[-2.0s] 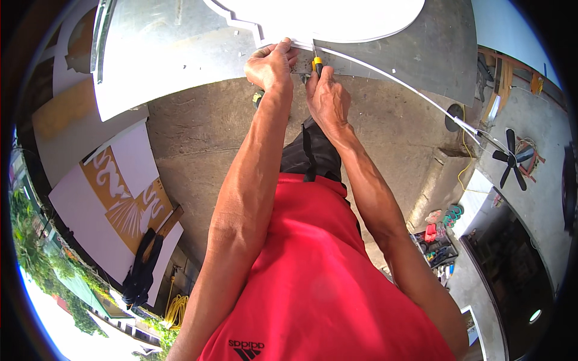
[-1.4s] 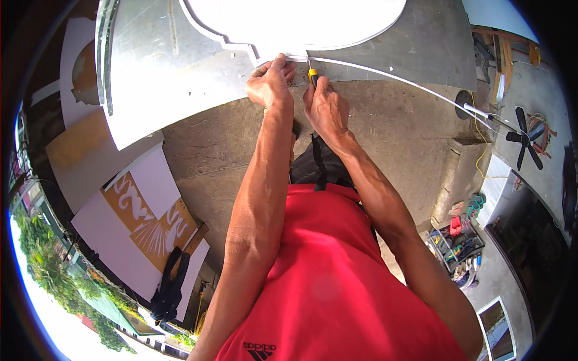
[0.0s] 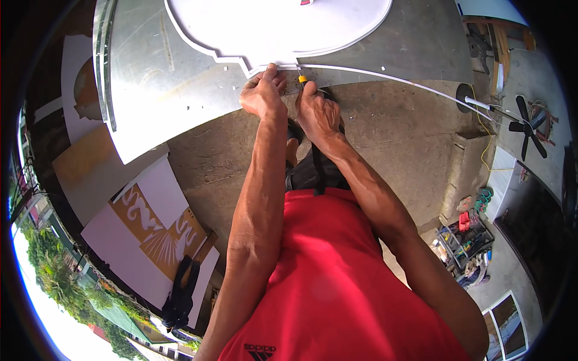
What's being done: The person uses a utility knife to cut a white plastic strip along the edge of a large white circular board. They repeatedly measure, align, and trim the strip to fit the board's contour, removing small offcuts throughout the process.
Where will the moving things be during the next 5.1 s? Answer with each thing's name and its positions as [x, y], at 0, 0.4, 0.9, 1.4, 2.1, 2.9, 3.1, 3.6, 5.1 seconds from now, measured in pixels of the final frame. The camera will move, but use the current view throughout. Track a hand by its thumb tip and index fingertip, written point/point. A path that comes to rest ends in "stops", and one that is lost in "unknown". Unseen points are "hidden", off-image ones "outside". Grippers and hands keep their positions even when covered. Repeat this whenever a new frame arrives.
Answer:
yellow and black utility knife: [304, 87] [304, 87] [303, 85] [347, 87] [403, 45] [406, 49] stops
long white plastic strip: [394, 79] [388, 78] [390, 81] [315, 102] [315, 102] [315, 102] [315, 102] [315, 102] hidden
small white glue bottle with red label: [307, 3] [307, 3] [307, 3] [307, 3] [307, 3] [307, 3] [307, 3] outside [320, 30]
right hand: [306, 100]/[312, 92] [308, 99]/[314, 93] [308, 96]/[315, 91] [343, 91]/[352, 85] [402, 48]/[403, 31] [289, 58]/[282, 56] [312, 19]/[311, 5] [305, 4]/outside [323, 37]/[311, 30]

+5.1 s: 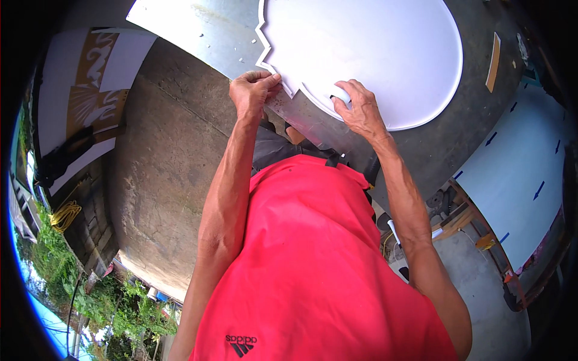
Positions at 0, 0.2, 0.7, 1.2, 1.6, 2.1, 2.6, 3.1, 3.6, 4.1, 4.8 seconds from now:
small white glue bottle with red label: [340, 96] [341, 95] [346, 98] [351, 104] [357, 111] [361, 116] [362, 118] [347, 91] [342, 87] stops
right hand: [337, 99]/[338, 85] [338, 98]/[338, 85] [342, 102]/[341, 89] [346, 107]/[345, 94] [352, 112]/[351, 100] [355, 117]/[355, 104] [358, 120]/[357, 107] [344, 93]/[344, 80] [341, 89]/[341, 76] stops

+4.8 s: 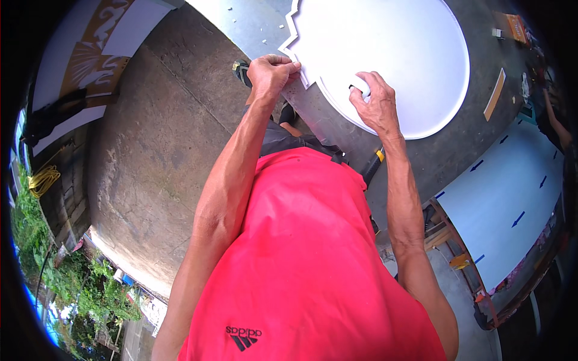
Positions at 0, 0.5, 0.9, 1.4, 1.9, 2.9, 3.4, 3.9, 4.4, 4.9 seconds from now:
small white glue bottle with red label: [359, 86] [360, 88] [367, 100] [416, 138] [418, 150] [421, 154] stops
left hand: [297, 63]/[291, 63] [298, 63]/[291, 63] [297, 64]/[291, 64] [296, 62]/[290, 63] [293, 60]/[288, 64] [300, 69]/[291, 63] [301, 68]/[293, 65] [298, 76]/[292, 70] stops
right hand: [356, 88]/[358, 74] [358, 90]/[359, 78] [365, 98]/[366, 82] [408, 141]/[417, 131] [412, 149]/[420, 149] [343, 106]/[346, 103] [313, 83]/[318, 82] [315, 84]/[317, 82] [310, 83]/[315, 84] [309, 85]/[314, 84]

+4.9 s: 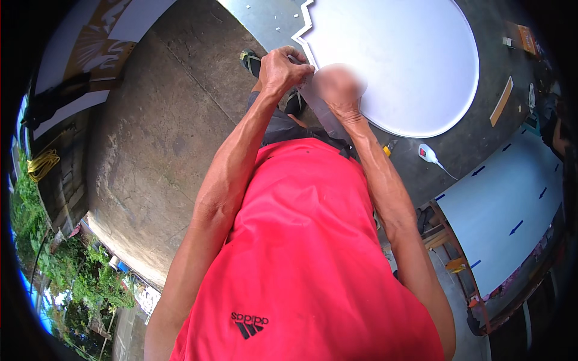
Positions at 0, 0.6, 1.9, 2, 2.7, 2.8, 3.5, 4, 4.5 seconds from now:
small white glue bottle with red label: [427, 154] [427, 154] [427, 154] [427, 154] [427, 154] [427, 154] [426, 153] [416, 140] [374, 123]
right hand: [320, 76]/[325, 76] [322, 71]/[329, 73] [323, 70]/[332, 71] [323, 70]/[332, 71] [339, 81]/[344, 84] [360, 102]/[363, 105] [416, 154]/[429, 156] [412, 140]/[418, 133] [365, 127]/[372, 115]

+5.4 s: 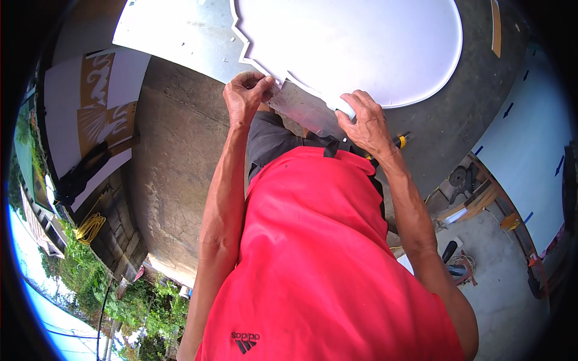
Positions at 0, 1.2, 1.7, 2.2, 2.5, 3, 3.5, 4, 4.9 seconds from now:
small white glue bottle with red label: [341, 106] [342, 108] [372, 104] [443, 107] [447, 106] [447, 113] stops
left hand: [271, 77]/[266, 78] [270, 77]/[265, 78] [271, 77]/[266, 78] [273, 76]/[269, 78] [275, 74]/[270, 77] [277, 73]/[273, 77] [277, 71]/[272, 77] [279, 69]/[273, 74] [273, 90]/[268, 65]
right hand: [342, 112]/[344, 98] [345, 113]/[347, 100] [372, 105]/[373, 87] [438, 102]/[447, 98] [441, 100]/[450, 99] [440, 112]/[450, 114] [264, 154]/[263, 142] [160, 252]/[165, 233] [300, 113]/[294, 84]

